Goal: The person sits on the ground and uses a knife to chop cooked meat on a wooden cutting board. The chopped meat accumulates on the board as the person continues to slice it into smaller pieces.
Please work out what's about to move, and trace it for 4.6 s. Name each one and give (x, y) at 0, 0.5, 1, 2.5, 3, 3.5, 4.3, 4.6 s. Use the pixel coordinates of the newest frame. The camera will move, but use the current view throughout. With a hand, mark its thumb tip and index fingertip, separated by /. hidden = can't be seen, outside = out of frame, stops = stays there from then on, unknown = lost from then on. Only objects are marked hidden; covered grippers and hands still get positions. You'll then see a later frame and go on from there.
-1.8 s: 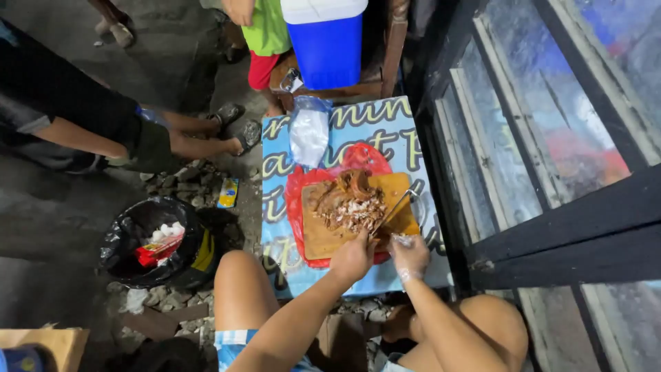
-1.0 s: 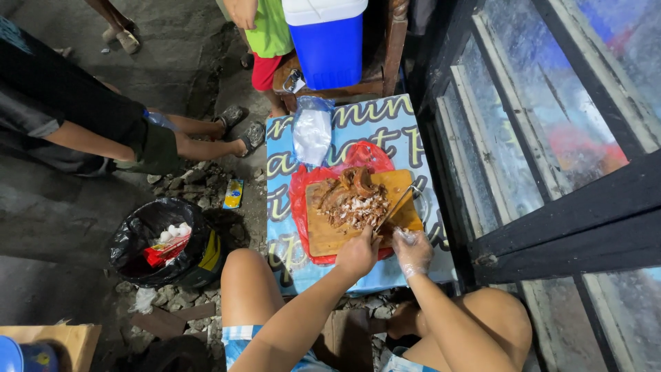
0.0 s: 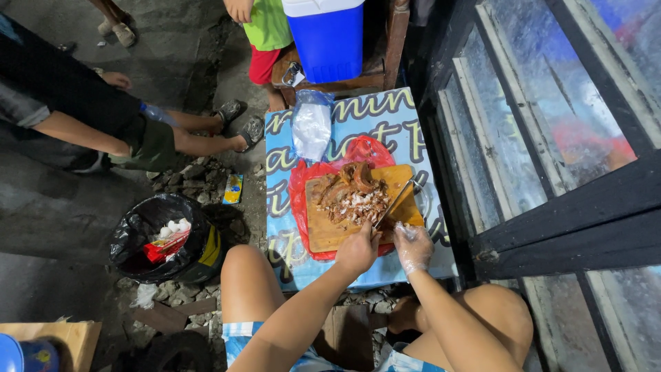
metal cleaver: (393, 204) (393, 200) (402, 204) (399, 200) (399, 198) (392, 178) (395, 180) (399, 191)
left hand: (381, 237)/(373, 232) (378, 235)/(370, 232) (387, 236)/(378, 230) (388, 228)/(378, 223) (390, 227)/(381, 221) (384, 215)/(375, 210) (384, 220)/(376, 213) (389, 220)/(380, 212)

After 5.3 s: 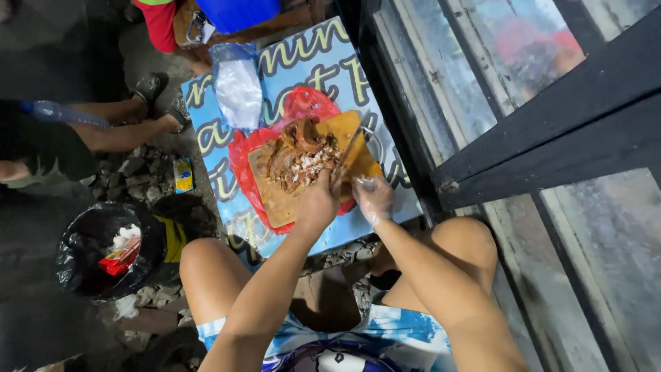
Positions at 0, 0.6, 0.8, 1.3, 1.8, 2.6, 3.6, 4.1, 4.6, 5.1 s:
metal cleaver: (347, 153) (347, 145) (344, 136) (334, 138) (351, 151) (348, 147) (346, 145) (342, 138) (344, 137) (351, 155)
left hand: (343, 183)/(333, 181) (340, 181)/(324, 175) (339, 172)/(326, 173) (330, 180)/(317, 168) (342, 186)/(332, 185) (340, 182)/(330, 180) (339, 179)/(329, 175) (340, 173)/(329, 175) (340, 186)/(332, 178) (344, 194)/(332, 195)
right hand: (355, 181)/(364, 186) (350, 180)/(357, 186) (354, 184)/(355, 186) (350, 176)/(360, 182) (346, 185)/(351, 184) stops

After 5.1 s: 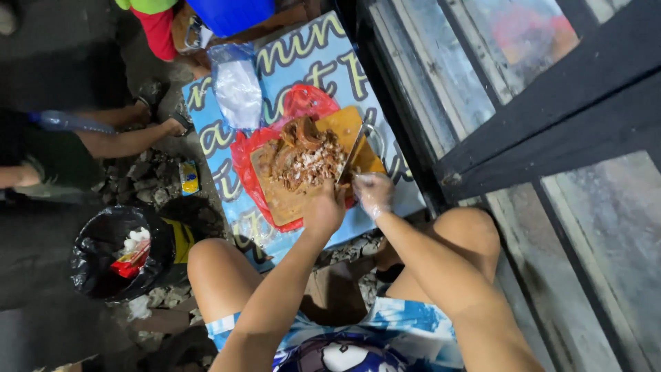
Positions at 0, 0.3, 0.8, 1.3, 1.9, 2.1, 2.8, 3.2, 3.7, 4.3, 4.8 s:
left hand: (347, 191)/(335, 192) (341, 186)/(333, 188) (351, 186)/(340, 185) (340, 184)/(328, 169) (344, 181)/(333, 173) (340, 181)/(331, 174) (346, 185)/(335, 182) (349, 175)/(335, 160) (350, 178)/(341, 177) (350, 180)/(341, 177) (344, 184)/(335, 180)

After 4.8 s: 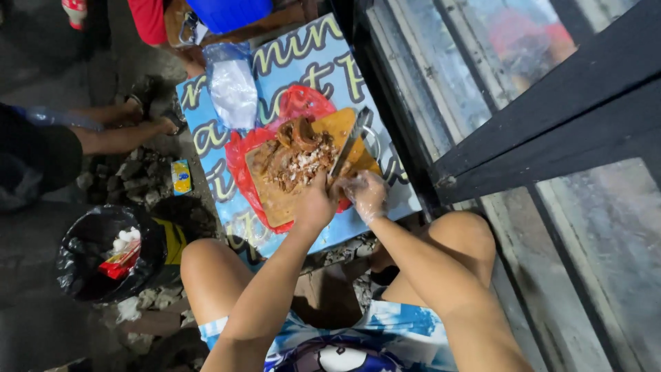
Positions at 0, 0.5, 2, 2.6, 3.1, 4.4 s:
metal cleaver: (349, 145) (350, 157) (354, 144) (346, 150) (335, 137) (348, 153)
small strip of cooked meat: (342, 186) (349, 176) (355, 172) (347, 183) stops
right hand: (348, 179)/(352, 180) (358, 175)/(357, 178) (357, 172)/(363, 172) (352, 181)/(353, 183) stops

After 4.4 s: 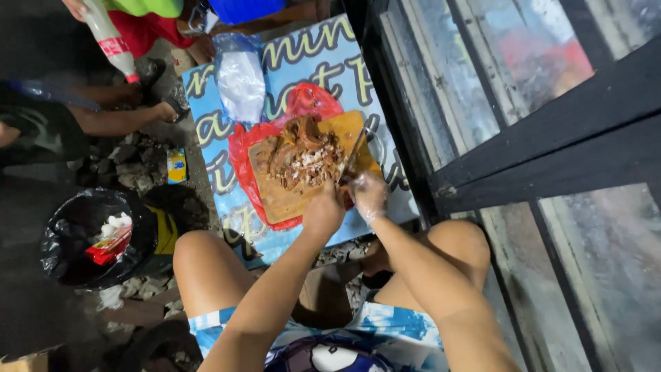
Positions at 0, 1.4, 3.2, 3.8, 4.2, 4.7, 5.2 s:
metal cleaver: (353, 156) (353, 141) (200, 211) (249, 189) (234, 185) (280, 169) (316, 147)
brown chunk of cooked meat: (309, 132) (309, 132) (309, 132) (309, 132) (306, 133) (350, 98) (364, 146)
left hand: (343, 193)/(334, 188) (344, 184)/(333, 174) (218, 254)/(220, 244) (253, 231)/(255, 237) (246, 224)/(248, 223) (278, 207)/(273, 206) (306, 181)/(299, 176)
right hand: (355, 183)/(356, 182) (355, 182)/(360, 179) (254, 145)/(246, 135) (350, 154)/(356, 145) (304, 158)/(313, 142) (344, 118)/(351, 101) (361, 156)/(370, 152)

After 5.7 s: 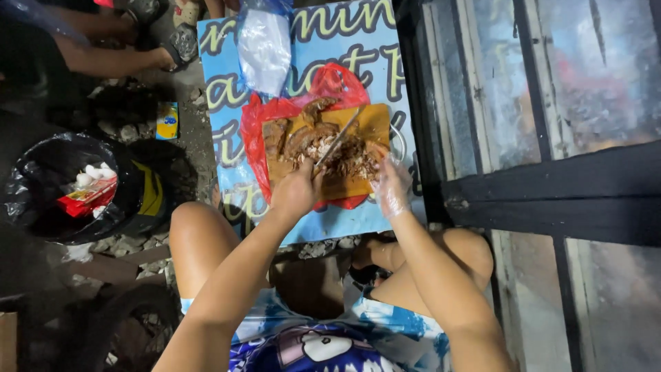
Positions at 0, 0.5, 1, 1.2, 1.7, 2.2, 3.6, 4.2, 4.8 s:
metal cleaver: (337, 142) (342, 146) (333, 134) (322, 132) (326, 147) (332, 146) (332, 139) (322, 136) (332, 147)
left hand: (322, 178)/(314, 171) (321, 179)/(313, 169) (309, 178)/(301, 168) (299, 176)/(290, 170) (306, 182)/(296, 169) (308, 180)/(302, 166) (308, 172)/(296, 171) (304, 164)/(297, 153) (315, 170)/(307, 160)

